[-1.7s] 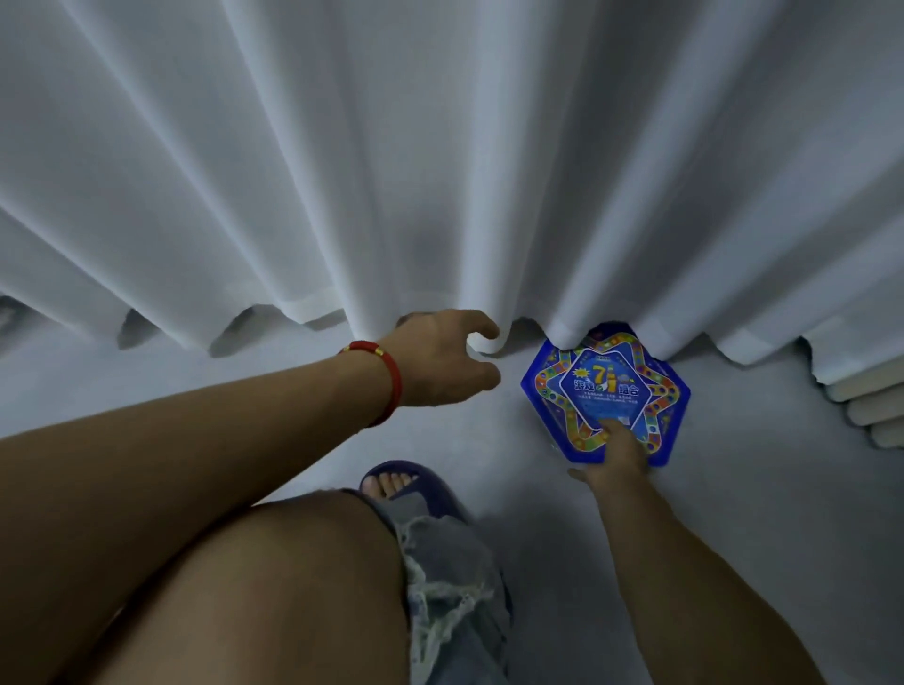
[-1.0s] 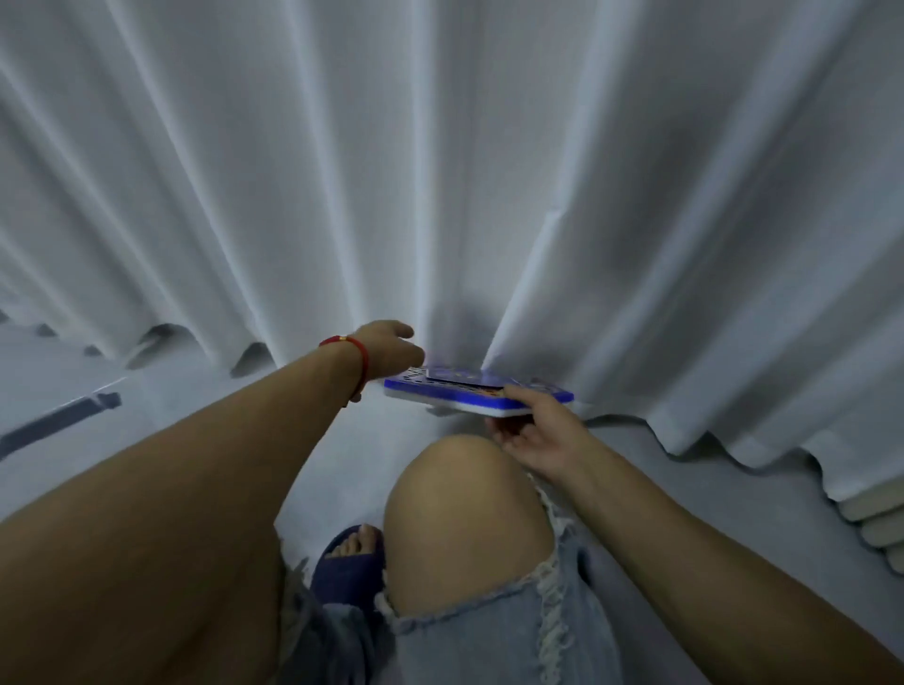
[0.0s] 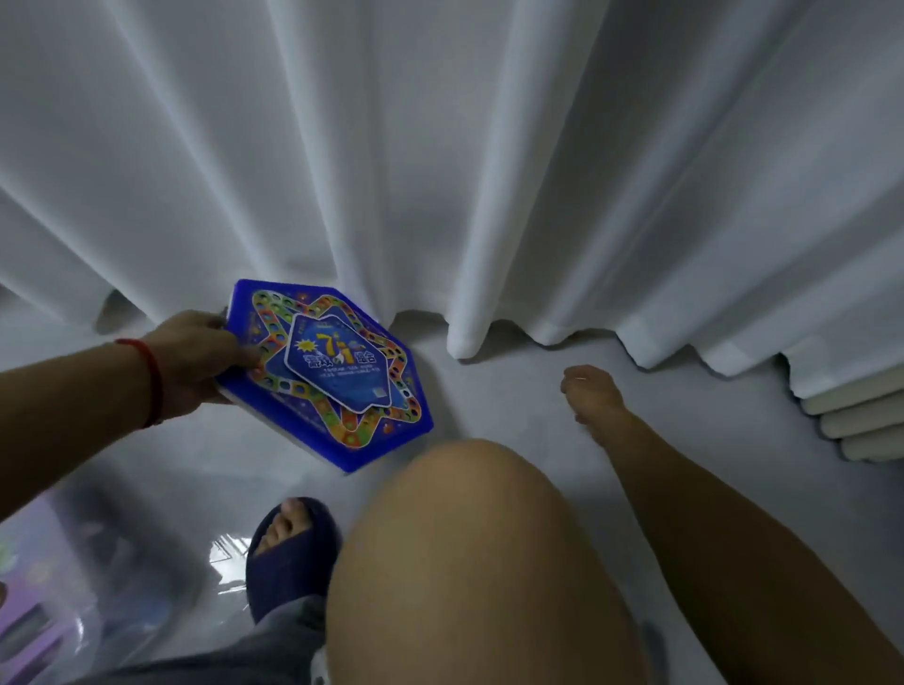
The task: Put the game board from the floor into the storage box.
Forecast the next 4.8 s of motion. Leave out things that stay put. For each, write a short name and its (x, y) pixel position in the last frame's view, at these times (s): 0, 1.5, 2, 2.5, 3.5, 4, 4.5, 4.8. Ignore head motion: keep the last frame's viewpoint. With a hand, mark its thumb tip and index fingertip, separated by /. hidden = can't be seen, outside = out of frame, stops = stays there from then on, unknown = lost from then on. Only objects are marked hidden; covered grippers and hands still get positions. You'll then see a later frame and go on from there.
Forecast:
blue hexagonal game board: (328, 371) (363, 392) (366, 396) (366, 396) (366, 396) (366, 396) (370, 395) (363, 402)
left hand: (259, 361)/(254, 344) (427, 408)/(411, 358) (428, 408)/(411, 358) (428, 409)/(412, 358) outside (108, 542)/outside stops
right hand: (566, 383)/(563, 374) (467, 370)/(465, 357) (462, 339)/(459, 338) (480, 359)/(484, 347) (68, 469)/(78, 475) (366, 491)/(354, 447) (361, 452)/(425, 394) (362, 450)/(427, 439)

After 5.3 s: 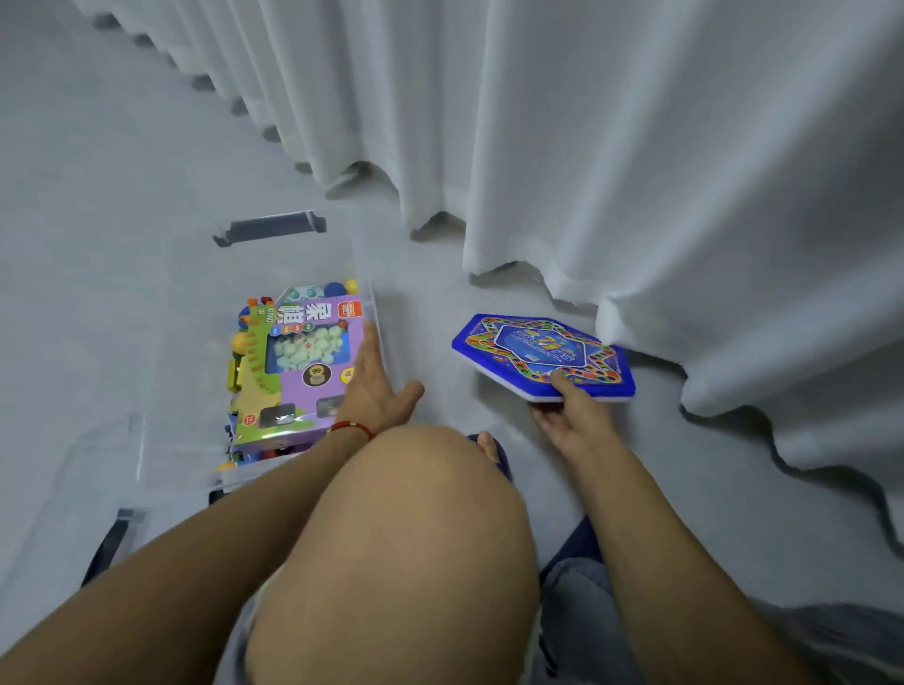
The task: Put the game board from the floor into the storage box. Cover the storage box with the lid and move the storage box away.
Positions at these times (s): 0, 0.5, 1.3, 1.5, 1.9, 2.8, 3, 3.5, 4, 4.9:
blue hexagonal game board: (544, 356) (244, 281) (262, 339) stops
clear plastic storage box: (268, 360) (268, 360) (268, 360) (268, 360) (268, 360) (268, 360) (268, 360) (276, 369) (341, 342) (336, 329)
clear lid with black handle: (92, 544) (92, 544) (78, 600) (87, 596) (99, 605) (222, 360) (237, 353) (248, 356) (333, 313) (335, 315)
left hand: (415, 378)/(367, 321) (186, 348)/(195, 342) (96, 598)/(70, 563) (109, 601)/(94, 572) (104, 613)/(85, 586) (195, 339)/(172, 325) (245, 321)/(212, 304) (261, 331)/(242, 304) (314, 302)/(342, 268) (353, 315)/(351, 275)
right hand: (543, 375)/(553, 377) (320, 300)/(323, 313) (37, 508)/(48, 484) (149, 540)/(147, 520) (190, 544)/(176, 532) (301, 331)/(295, 327) (358, 322)/(352, 307) (326, 304)/(368, 296) (347, 392)/(363, 415) (459, 268)/(488, 285)

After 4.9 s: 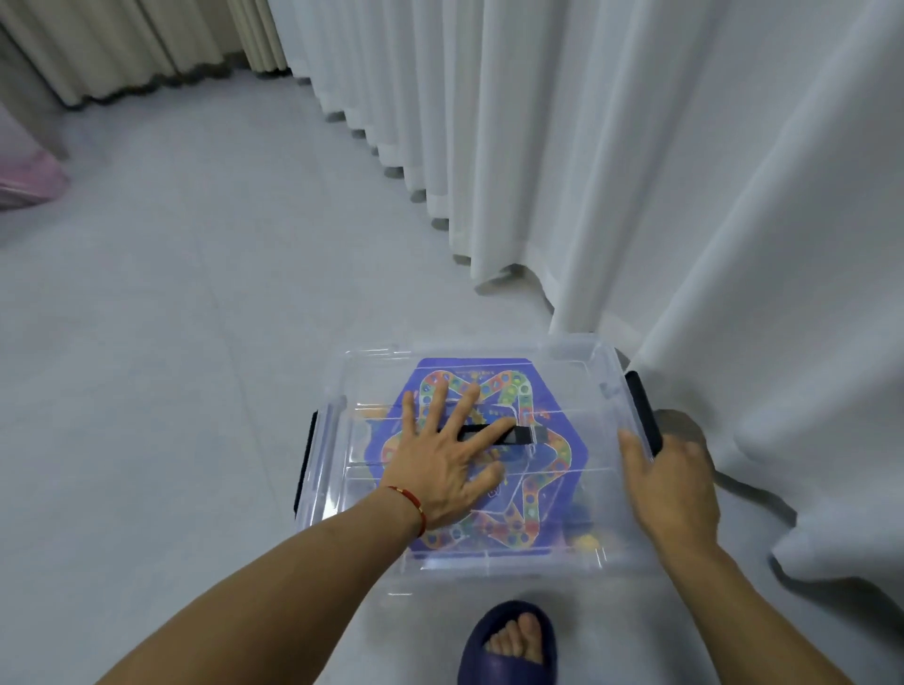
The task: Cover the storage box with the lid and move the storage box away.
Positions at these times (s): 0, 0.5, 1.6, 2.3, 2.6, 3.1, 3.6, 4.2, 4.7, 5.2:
clear plastic storage box: (477, 466) (471, 458) (485, 447) (422, 231) hidden outside outside outside outside outside
clear lid with black handle: (477, 445) (472, 441) (478, 430) (406, 187) hidden outside outside outside outside outside
left hand: (502, 459)/(508, 410) (452, 430)/(444, 385) (327, 424)/(303, 424) (131, 178)/(117, 203) unknown
right hand: (629, 430)/(654, 452) (626, 445)/(656, 433) (621, 446)/(646, 419) (699, 176)/(697, 154) outside outside outside outside outside outside

